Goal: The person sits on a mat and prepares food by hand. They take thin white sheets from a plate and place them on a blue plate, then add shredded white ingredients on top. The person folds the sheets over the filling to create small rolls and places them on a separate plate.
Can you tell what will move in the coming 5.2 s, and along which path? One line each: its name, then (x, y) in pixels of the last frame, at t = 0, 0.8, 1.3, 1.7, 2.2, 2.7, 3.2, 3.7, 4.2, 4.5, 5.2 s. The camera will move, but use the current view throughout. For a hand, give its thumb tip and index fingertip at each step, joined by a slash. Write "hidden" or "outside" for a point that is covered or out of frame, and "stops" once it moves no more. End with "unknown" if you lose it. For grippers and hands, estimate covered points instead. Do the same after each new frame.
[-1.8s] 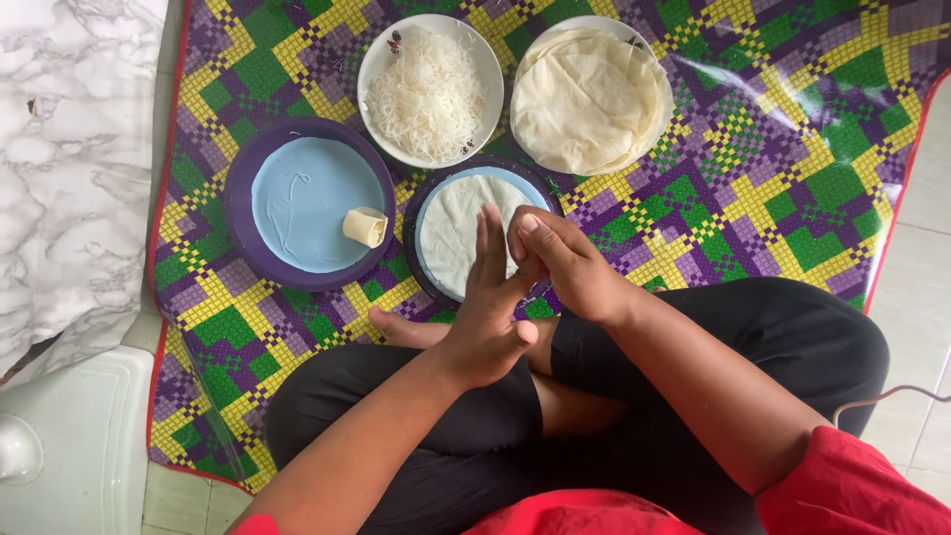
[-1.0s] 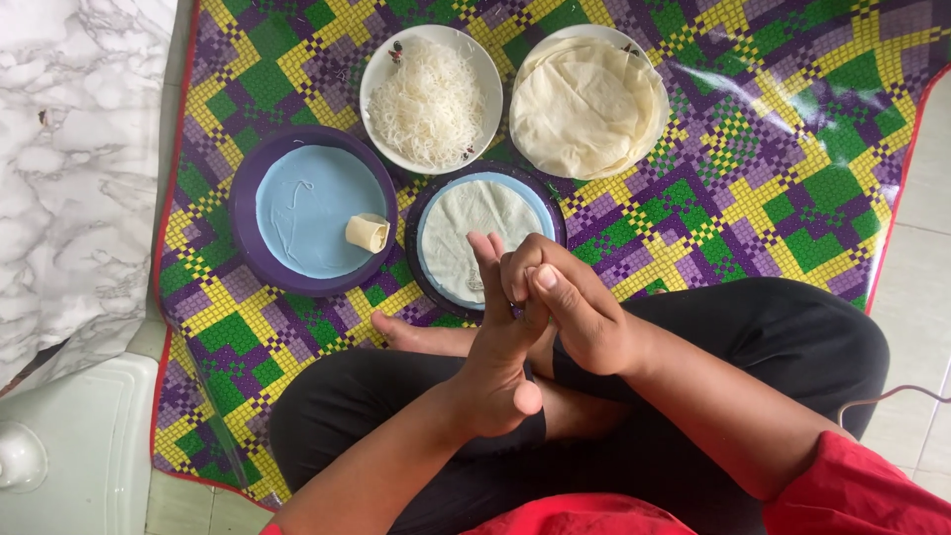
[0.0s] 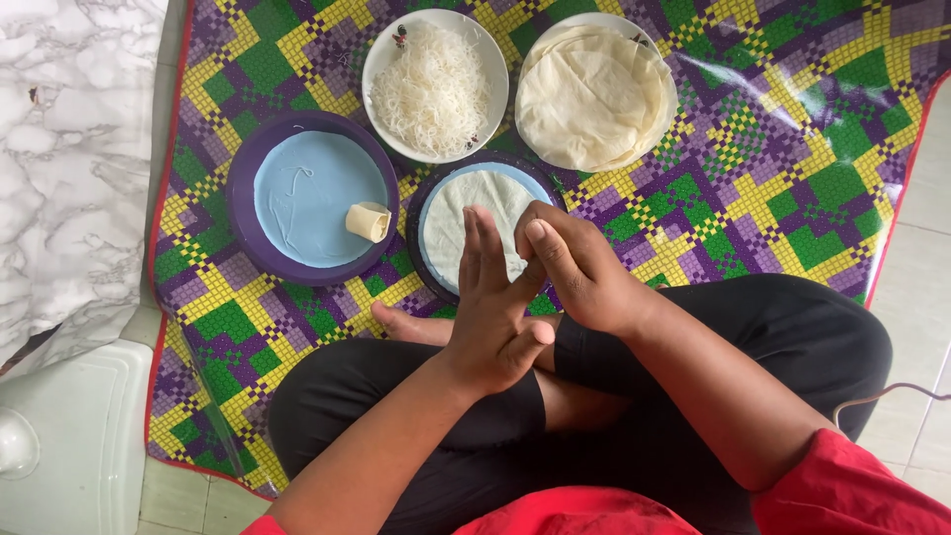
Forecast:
left hand: (557, 339)/(553, 236) (536, 345)/(552, 240) (495, 327)/(560, 243) (452, 286)/(571, 260) (425, 240)/(547, 256) (413, 234)/(543, 256) (437, 272)/(545, 261) (435, 259)/(544, 249) (407, 238)/(534, 241) (437, 237)/(562, 235) (437, 238)/(566, 219)
right hand: (536, 222)/(520, 254) (538, 228)/(513, 260) (557, 235)/(531, 265) (558, 235)/(535, 271) (546, 259)/(518, 266) (540, 258)/(512, 251) (533, 258)/(535, 263) (536, 251)/(533, 255) (533, 251)/(521, 244) (548, 235)/(535, 240) (551, 213)/(529, 224)

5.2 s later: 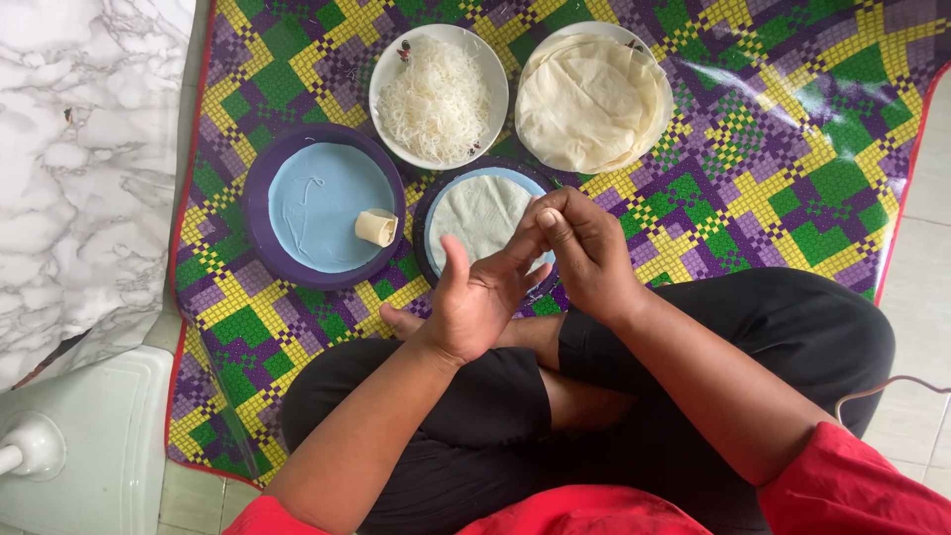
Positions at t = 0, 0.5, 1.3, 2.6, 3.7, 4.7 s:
left hand: (435, 235)/(560, 216) (434, 233)/(552, 211) (441, 250)/(545, 214) (486, 270)/(551, 216) (492, 272)/(536, 212) (486, 309)/(553, 248)
right hand: (545, 209)/(524, 221) (532, 212)/(515, 226) (542, 215)/(518, 226) (555, 221)/(528, 232) (536, 230)/(513, 237) (563, 212)/(522, 233)

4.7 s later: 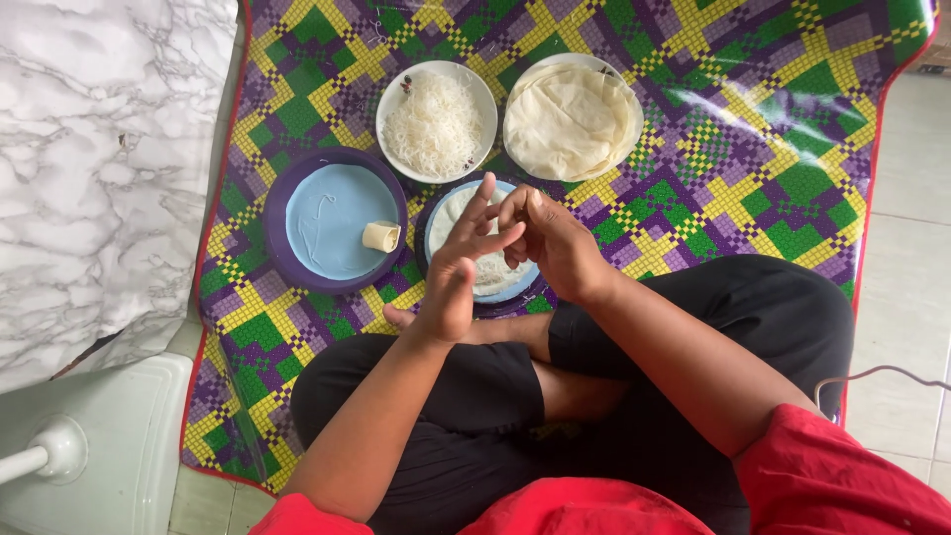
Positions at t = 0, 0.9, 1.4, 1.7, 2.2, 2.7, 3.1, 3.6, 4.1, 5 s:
pinch of white shredded strands: hidden hidden hidden hidden hidden hidden hidden (419, 110) (412, 91) (404, 117)
left hand: (460, 269)/(520, 223) (426, 219)/(485, 214) (379, 205)/(427, 233) (388, 184)/(413, 198) (390, 153)/(389, 151) (402, 148)/(404, 135) (380, 127)/(399, 134) (373, 134)/(399, 134) (370, 133)/(395, 130) (372, 127)/(386, 117)
right hand: (532, 200)/(499, 222) (571, 201)/(526, 193) (564, 208)/(516, 197) (548, 197)/(515, 188) (490, 178)/(489, 166) (447, 143)/(440, 129) (423, 143)/(421, 123) (416, 114)/(429, 119) (416, 87)/(429, 92) (412, 113)/(416, 113)

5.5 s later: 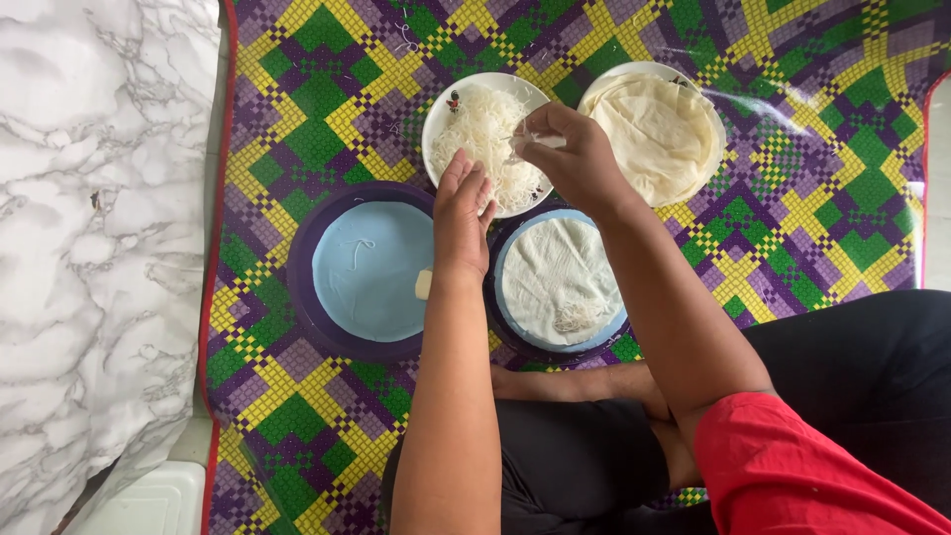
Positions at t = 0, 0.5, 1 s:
pinch of white shredded strands: (517, 146) (507, 155) (523, 123)
left hand: (480, 163)/(459, 147) (503, 171)/(496, 161) (494, 164)/(459, 143)
right hand: (521, 144)/(518, 132) (516, 140)/(510, 128) (525, 117)/(520, 107)

